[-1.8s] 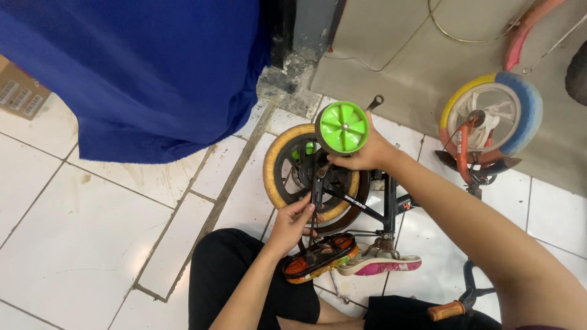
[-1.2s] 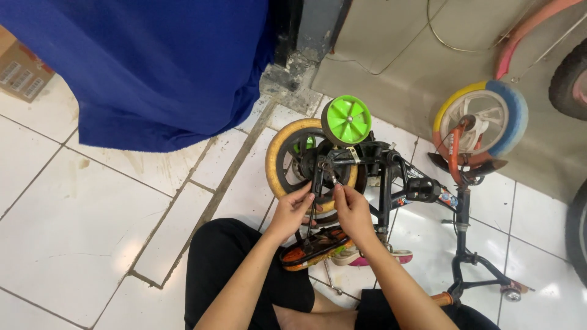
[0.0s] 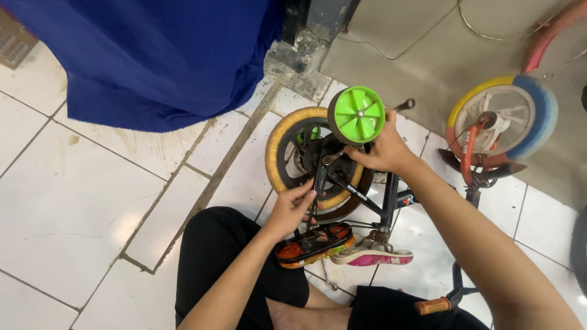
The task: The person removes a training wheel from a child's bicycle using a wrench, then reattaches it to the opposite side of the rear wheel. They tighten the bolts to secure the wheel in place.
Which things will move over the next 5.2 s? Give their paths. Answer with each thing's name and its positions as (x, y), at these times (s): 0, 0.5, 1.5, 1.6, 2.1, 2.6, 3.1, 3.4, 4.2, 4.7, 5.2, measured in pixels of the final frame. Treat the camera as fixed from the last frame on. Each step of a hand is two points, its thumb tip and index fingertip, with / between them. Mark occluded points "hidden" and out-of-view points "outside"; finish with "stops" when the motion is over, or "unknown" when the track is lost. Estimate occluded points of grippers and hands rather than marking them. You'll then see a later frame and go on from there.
metal ring wrench: (369, 132) (374, 150) (345, 187) (353, 181) (370, 133) (372, 194) (374, 228) (367, 219) (365, 198) stops
left hand: (315, 193)/(316, 177) (316, 193)/(316, 177) (313, 191)/(313, 175) (314, 192)/(313, 175) (315, 192)/(314, 176) (326, 165)/(332, 149) (331, 156)/(324, 150) (326, 156)/(329, 152) (331, 157)/(334, 139) (328, 156)/(334, 149) (328, 155)/(331, 148)
right hand: (339, 150)/(348, 130) (357, 158)/(359, 156) (337, 180)/(332, 190) (344, 176)/(341, 183) (345, 143)/(346, 131) (354, 198)/(358, 205) (360, 216)/(361, 231) (363, 207)/(351, 214) (357, 188)/(357, 172) (357, 189)/(357, 173) (362, 190)/(362, 174)

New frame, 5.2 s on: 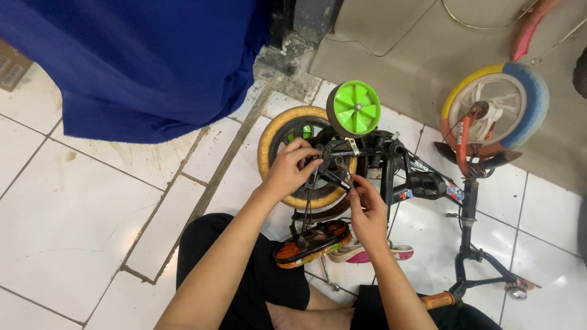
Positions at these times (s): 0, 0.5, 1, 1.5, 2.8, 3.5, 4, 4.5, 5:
metal ring wrench: (360, 201) (367, 197) (340, 165) (339, 161) (328, 261) (304, 249) (223, 187) (248, 197) (253, 207)
green training wheel with black bracket: (356, 108) (356, 108) (356, 108) (356, 108) (356, 108) (356, 108) (356, 108) (390, 92) (359, 185)
left hand: (318, 159)/(321, 152) (320, 158)/(320, 153) (314, 173)/(307, 156) (318, 175)/(311, 161) (330, 231)/(326, 209) (274, 198)/(306, 203) (177, 163)/(193, 170) (252, 170)/(230, 170) (262, 191)/(252, 181)
right hand: (354, 192)/(353, 176) (347, 192)/(344, 185) (313, 152)/(324, 152) (320, 158)/(323, 156) (326, 246)/(332, 239) (387, 203)/(388, 201) (384, 183)/(370, 187) (405, 71)/(382, 81) (359, 153)/(333, 150)

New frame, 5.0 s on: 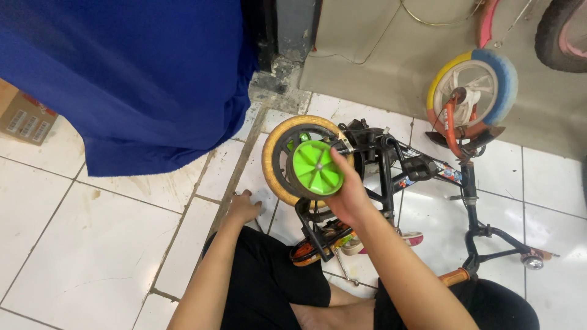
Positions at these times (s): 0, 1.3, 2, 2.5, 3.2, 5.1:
child's black bicycle with pink seat: (386, 179) (386, 179) (383, 186) (381, 190) (378, 191) (399, 150)
metal ring wrench: (255, 220) (242, 224) stops
green training wheel with black bracket: (317, 168) (209, 193) (124, 224) stops
left hand: (261, 203)/(251, 196) (201, 211)/(195, 210) (285, 162)/(256, 150) (268, 160)/(254, 152) (302, 267)/(299, 253) (297, 101)/(278, 87)
right hand: (331, 149)/(311, 151) (275, 228)/(270, 226) (403, 222)/(400, 215) (494, 276)/(475, 251) (477, 271)/(493, 285) (569, 53)/(578, 43)

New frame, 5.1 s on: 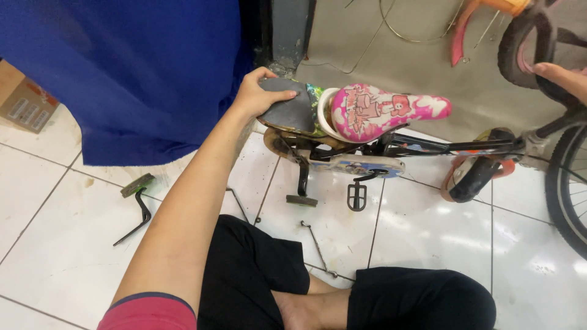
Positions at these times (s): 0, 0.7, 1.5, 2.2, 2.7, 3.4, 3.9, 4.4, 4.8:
child's black bicycle with pink seat: (385, 147) (381, 138) (388, 145) (389, 158) (404, 152) (385, 160) (384, 170) (392, 168) (389, 168)
green training wheel with black bracket: (301, 201) (301, 201) (301, 201) (295, 231) (285, 235) (288, 219) (284, 225) (293, 235) (293, 235)
left hand: (294, 95)/(277, 82) (283, 94)/(274, 80) (263, 122)/(252, 110) (311, 206)/(305, 212) (304, 208)/(299, 213) (298, 204)/(303, 213) (295, 206)/(303, 216) (260, 200)/(257, 190) (161, 234)/(141, 227)
right hand: (528, 63)/(536, 56) (508, 62)/outside (400, 151)/(426, 141) (405, 172)/(437, 166) (416, 167)/(446, 166) (396, 174)/(416, 179) (393, 179)/(421, 187) (404, 182)/(430, 184) (404, 180)/(421, 174)

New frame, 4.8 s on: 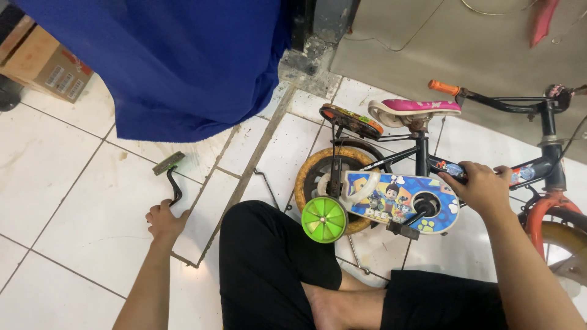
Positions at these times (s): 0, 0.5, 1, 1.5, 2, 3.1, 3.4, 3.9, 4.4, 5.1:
child's black bicycle with pink seat: (422, 159) (420, 165) (420, 163) (424, 163) (426, 165) (433, 165) (433, 166) (432, 166) (432, 165) (423, 163)
metal ring wrench: (271, 192) (271, 192) (271, 192) (271, 192) (275, 186) (238, 156) (238, 156) (238, 156) (239, 172) (402, 151)
green training wheel with black bracket: (169, 163) (148, 179) (275, 119) (298, 124) stops
small metal axle nut: (289, 207) (289, 207) (289, 207) (289, 207) (289, 207) (273, 152) (264, 141) (277, 142) stops
left hand: (187, 210)/(169, 202) (167, 197)/(169, 201) (279, 162)/(273, 157) (268, 173)/(278, 162) (264, 177)/(255, 169) (279, 161)/(279, 155) (270, 149)/(270, 148) (278, 149)/(273, 139) (251, 182)/(242, 186) (380, 160)/(379, 165)
right hand: (442, 177)/(462, 171) (439, 182)/(459, 176) (440, 180)/(461, 173) (443, 183)/(466, 174) (445, 183)/(466, 174) (443, 182)/(469, 182) (443, 184)/(470, 185) (440, 182)/(468, 183) (443, 185)/(467, 181) (437, 176)/(446, 159)

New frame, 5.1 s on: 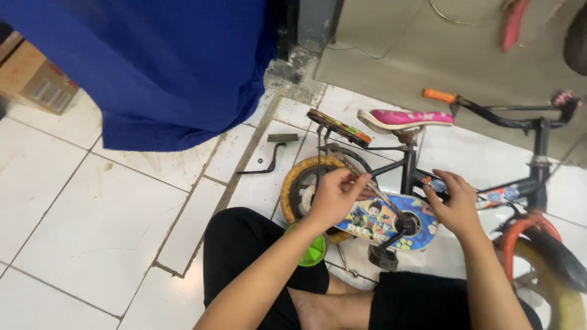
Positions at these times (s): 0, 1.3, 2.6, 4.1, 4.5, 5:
child's black bicycle with pink seat: (408, 174) (423, 162) (417, 167) stops
metal ring wrench: (369, 185) (389, 190) (361, 192) (354, 193) (357, 194) (358, 198)
green training wheel with black bracket: (309, 248) (327, 233) (329, 241) stops
left hand: (363, 176)/(363, 181) (346, 235)/(327, 214) (350, 241)/(329, 221) stops
right hand: (422, 187)/(430, 170) (377, 203)/(373, 198) (369, 208)/(371, 209) (358, 209)/(355, 206) (359, 210)/(356, 205) (357, 211)/(352, 210)

